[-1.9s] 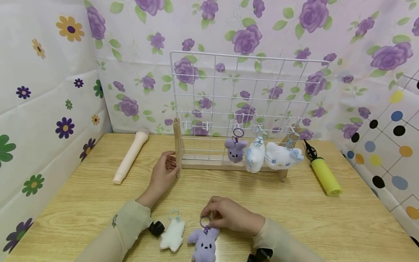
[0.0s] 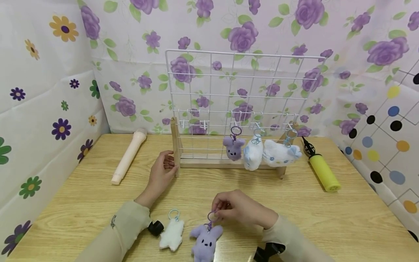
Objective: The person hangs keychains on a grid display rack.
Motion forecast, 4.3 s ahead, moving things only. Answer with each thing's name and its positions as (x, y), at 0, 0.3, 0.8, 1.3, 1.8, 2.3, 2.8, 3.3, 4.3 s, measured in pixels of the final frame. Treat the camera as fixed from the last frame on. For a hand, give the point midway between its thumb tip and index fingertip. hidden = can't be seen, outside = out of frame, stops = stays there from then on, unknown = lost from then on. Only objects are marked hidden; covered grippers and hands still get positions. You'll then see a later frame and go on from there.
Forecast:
purple plush bunny keychain: (206, 242) (209, 234) (219, 206) (218, 185) (215, 168) (207, 155) (203, 151) stops
right hand: (211, 211) (214, 205) (219, 188) (219, 165) (216, 147) (208, 133) (204, 130) (204, 129) (208, 123)

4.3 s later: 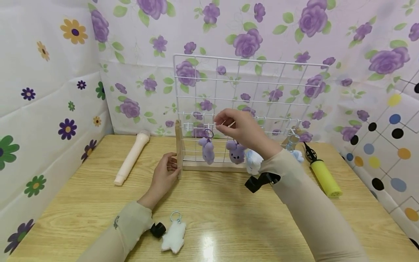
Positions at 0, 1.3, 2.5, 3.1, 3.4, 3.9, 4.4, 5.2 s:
right hand: (213, 126) (193, 177) (174, 212) (173, 214) (174, 215) (175, 214) (176, 215) (182, 206)

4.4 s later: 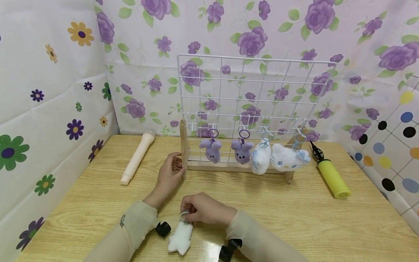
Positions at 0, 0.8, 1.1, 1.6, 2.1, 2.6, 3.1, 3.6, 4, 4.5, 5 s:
white plush bunny keychain: (181, 237) (182, 233) (184, 224) (193, 209) (197, 193) (194, 173) (189, 158) (189, 152) (191, 151) stops
right hand: (181, 214) (187, 206) (187, 201) (194, 186) (197, 168) (196, 150) (192, 136) (192, 131) stops

